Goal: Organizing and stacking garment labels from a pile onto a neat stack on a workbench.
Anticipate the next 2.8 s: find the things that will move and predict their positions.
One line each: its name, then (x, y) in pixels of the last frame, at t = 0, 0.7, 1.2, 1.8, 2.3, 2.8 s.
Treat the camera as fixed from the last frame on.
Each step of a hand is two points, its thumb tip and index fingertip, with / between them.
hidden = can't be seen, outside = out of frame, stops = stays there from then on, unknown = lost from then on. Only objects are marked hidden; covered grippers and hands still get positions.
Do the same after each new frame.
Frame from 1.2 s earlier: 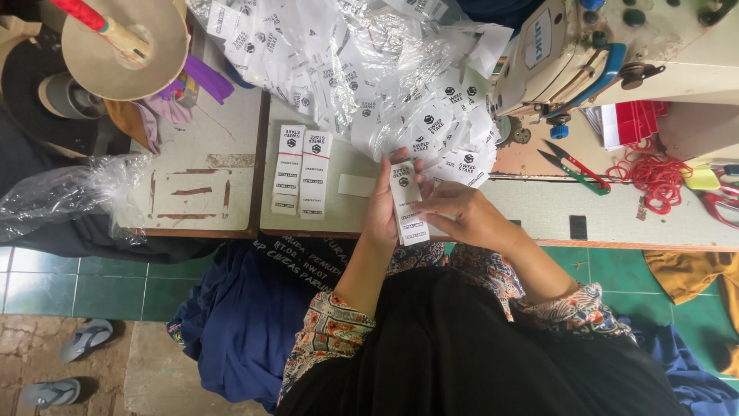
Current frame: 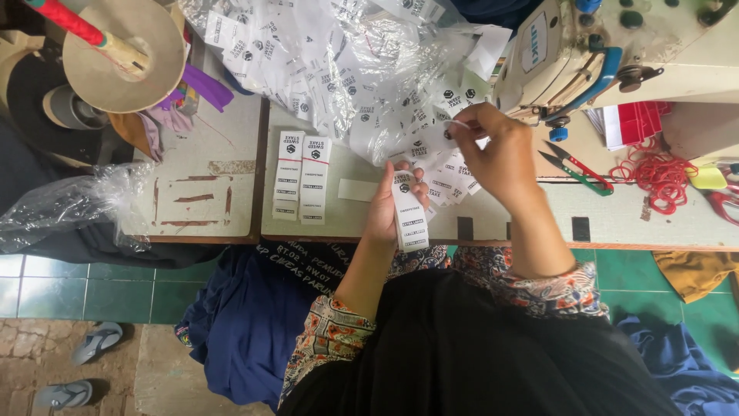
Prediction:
white printed garment label: (461, 125) (441, 212) (409, 209) (410, 213) (410, 209) hidden
white printed garment label: hidden hidden hidden (469, 169) (462, 158) (407, 201)
left hand: (391, 165)/(406, 168) (387, 162)/(411, 166) (384, 162)/(417, 163) (387, 166)/(409, 171) (385, 165)/(404, 167) (370, 164)/(399, 159)
right hand: (453, 130)/(453, 129) (439, 180)/(422, 189) (398, 171)/(394, 176) (487, 161)/(480, 149) (469, 165)/(468, 148) (414, 190)/(420, 176)

